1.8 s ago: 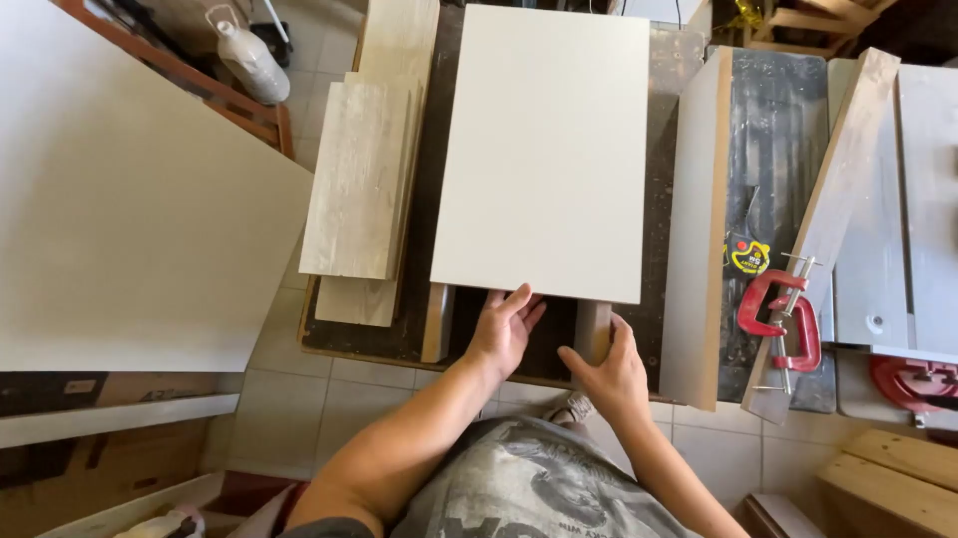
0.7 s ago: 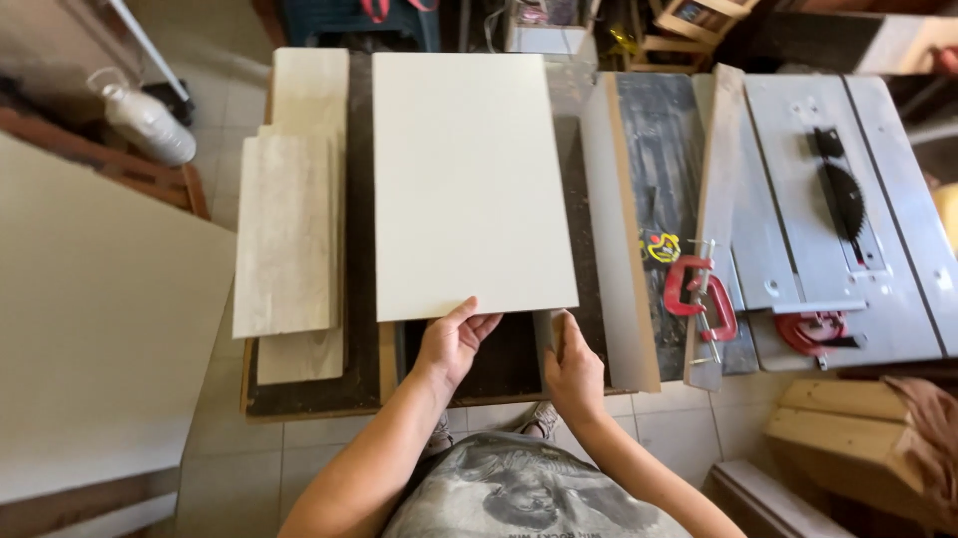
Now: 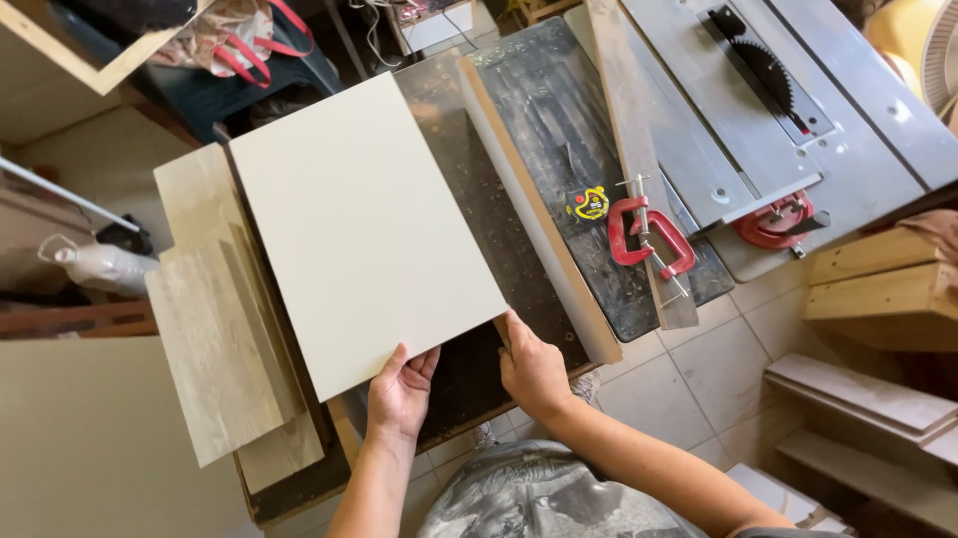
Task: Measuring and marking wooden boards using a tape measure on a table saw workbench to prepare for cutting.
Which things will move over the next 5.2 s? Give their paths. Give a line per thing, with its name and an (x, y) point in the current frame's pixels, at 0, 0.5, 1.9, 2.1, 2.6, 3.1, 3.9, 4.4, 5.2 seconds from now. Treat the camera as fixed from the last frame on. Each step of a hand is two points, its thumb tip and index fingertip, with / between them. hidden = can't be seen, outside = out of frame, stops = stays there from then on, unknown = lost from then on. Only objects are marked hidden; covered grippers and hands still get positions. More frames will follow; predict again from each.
white side board with brown edge: (504, 332) (499, 322) (474, 221) stops

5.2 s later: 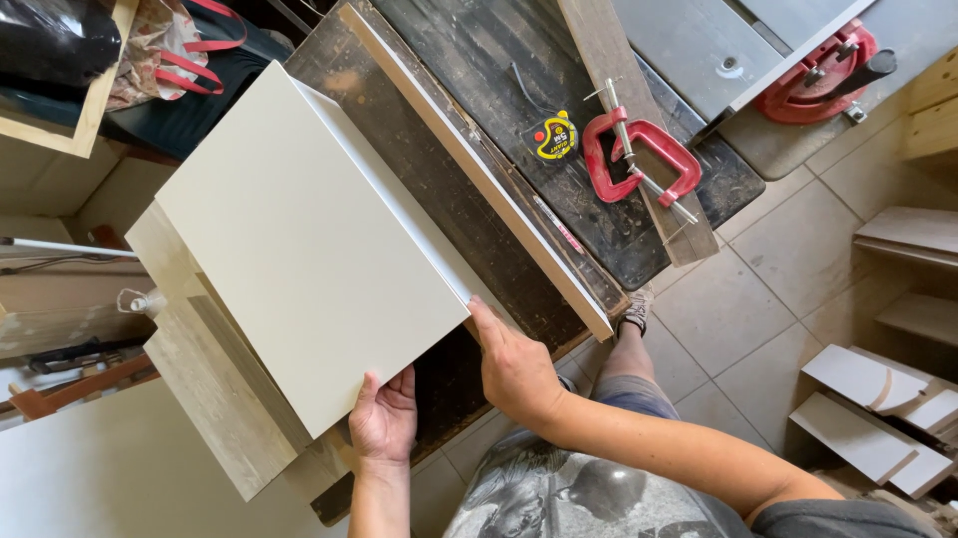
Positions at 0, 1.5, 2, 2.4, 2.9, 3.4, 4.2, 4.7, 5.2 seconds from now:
white rectangular panel: (307, 248) (263, 288) (263, 294) (262, 295) (263, 299) (247, 302) (273, 260) (280, 252) (308, 236)
white side board with brown edge: (401, 212) (457, 360) (455, 366) (454, 365) (454, 363) (452, 364) (476, 337) (477, 337) (393, 174)
white side board with brown edge: (335, 451) (251, 350) (251, 353) (251, 356) (248, 358) (235, 366) (337, 424) (349, 434) (371, 427)
left hand: (368, 374)/(368, 345) (357, 426)/(317, 410) (351, 431)/(320, 413) (349, 429)/(319, 414) (350, 429)/(317, 412) (336, 422)/(300, 420) (341, 418)/(310, 414) (338, 425)/(314, 419) (347, 422)/(320, 424)
right hand: (495, 349)/(475, 302) (419, 334)/(415, 274) (418, 337)/(408, 278) (416, 339)/(409, 276) (415, 339)/(408, 274) (410, 347)/(415, 271) (459, 310)/(457, 277) (463, 326)/(456, 282) (458, 325)/(442, 262)

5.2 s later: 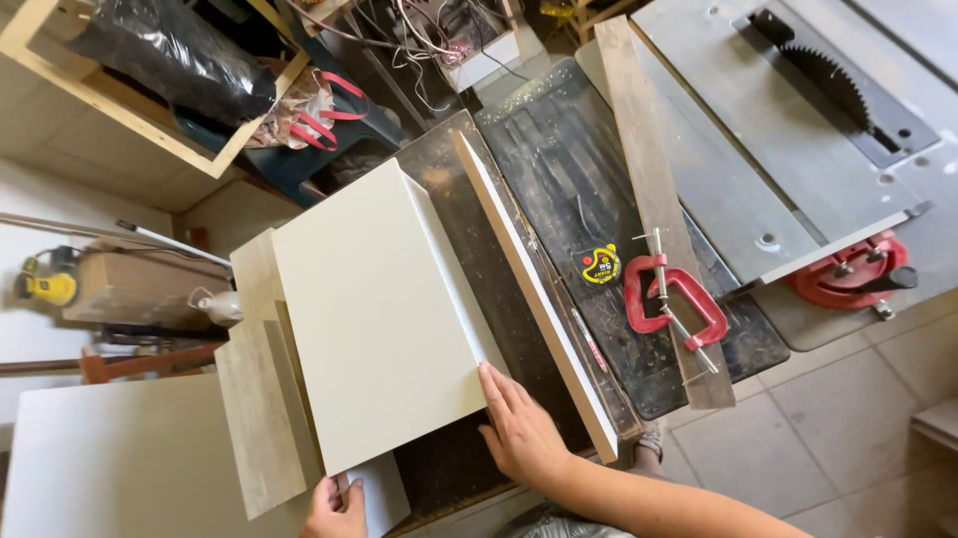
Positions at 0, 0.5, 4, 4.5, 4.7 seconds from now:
white rectangular panel: (377, 311) (376, 305) (374, 330) stops
white side board with brown edge: (461, 284) (455, 277) (450, 306) (441, 300) (441, 302)
white side board with brown edge: (377, 493) (377, 489) (348, 498) stops
left hand: (358, 482)/(334, 477) (357, 475)/(302, 447) unknown
right hand: (482, 425)/(483, 367) (494, 427)/(487, 365) (406, 183)/(379, 181) (394, 178)/(376, 173) (394, 181)/(376, 176)

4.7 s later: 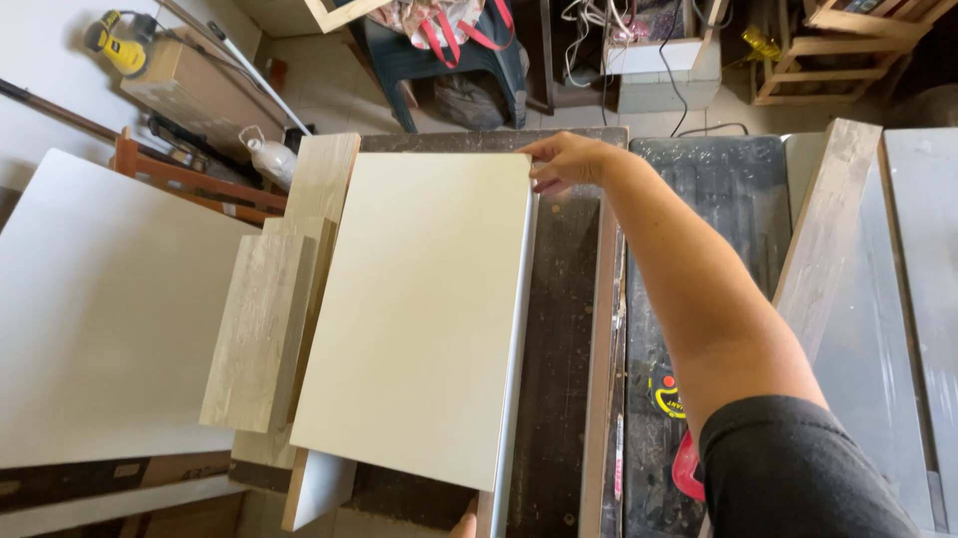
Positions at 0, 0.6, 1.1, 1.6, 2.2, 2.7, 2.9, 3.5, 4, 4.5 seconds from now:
white rectangular panel: (422, 309) (432, 289) (433, 291) (430, 297) (427, 295) stops
white side board with brown edge: (516, 344) (485, 509) (489, 511) (490, 510) (488, 508) (487, 503) (487, 503) (486, 516) stops

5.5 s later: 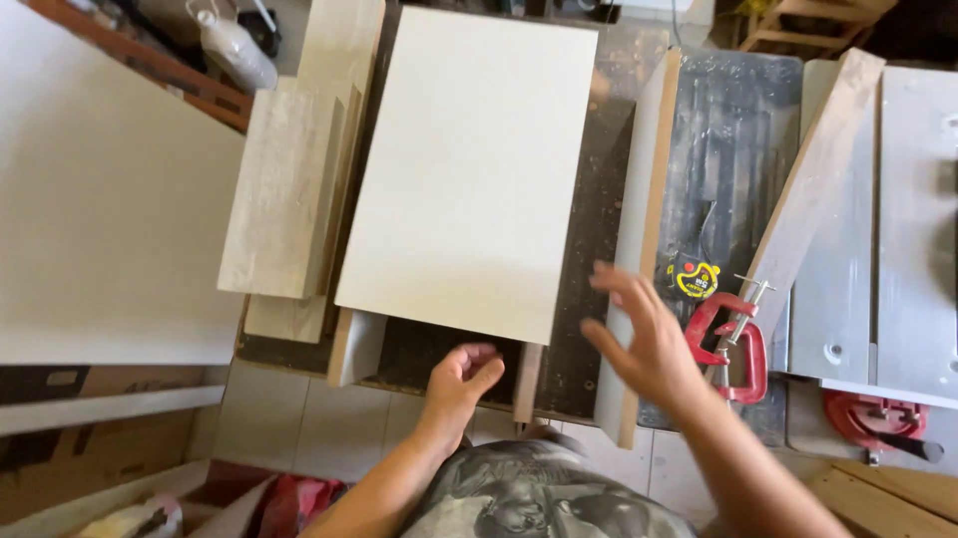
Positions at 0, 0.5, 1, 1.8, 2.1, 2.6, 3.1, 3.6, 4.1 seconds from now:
white side board with brown edge: (528, 381) (528, 381) (513, 370) stops
white side board with brown edge: (355, 347) (355, 347) (345, 313) (317, 344) (346, 247) (356, 200) (353, 194) (322, 339) (323, 346)
left hand: (500, 364)/(495, 352) (351, 339)/(311, 305) (361, 327)/(343, 300) (372, 117)/(366, 103) (418, 42)/(393, 30) outside/(430, 22) outside/(436, 8) (428, 5)/(436, 17) (430, 17)/outside
right hand: (585, 323)/(592, 281) (497, 375)/(555, 339) (516, 360)/(545, 339) (345, 325)/(339, 292) (304, 340)/(306, 287) (313, 328)/(323, 287) (311, 328)/(321, 282) (310, 326)/(316, 281) (313, 332)/(316, 272)

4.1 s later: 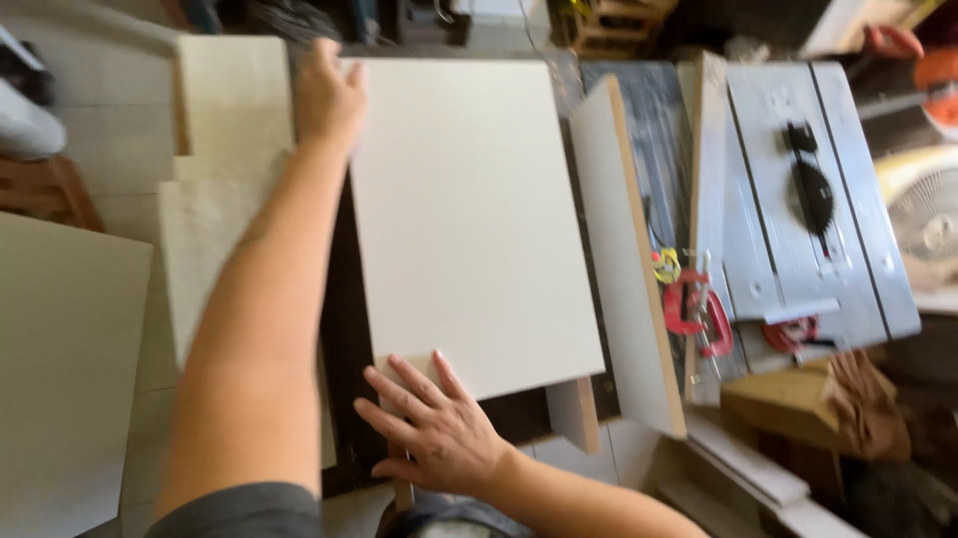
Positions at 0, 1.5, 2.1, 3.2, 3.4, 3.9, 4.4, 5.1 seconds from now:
white rectangular panel: (472, 220) (495, 257) (499, 259) (524, 261) (520, 261) (500, 253) (484, 258) (484, 258)
white side board with brown edge: (575, 412) (579, 405) (589, 406) (590, 396) (588, 395) (585, 402) (580, 413) (579, 410)
white side board with brown edge: (401, 486) (409, 455) (411, 451) (427, 458) (425, 459) (409, 455) stops
left hand: (358, 65)/(338, 46) (412, 441)/(374, 421) (412, 440)/(377, 420) (408, 440)/(383, 433) (406, 440)/(382, 433) (406, 439)/(377, 423) (409, 462)/(379, 433) (410, 456)/(381, 428)
right hand: (373, 472)/(358, 403) (573, 415)/(580, 392) (580, 415)/(590, 372) (585, 421)/(596, 364) (586, 420)/(593, 364) (574, 426)/(588, 367) (570, 437)/(583, 399) (575, 434)/(587, 400)

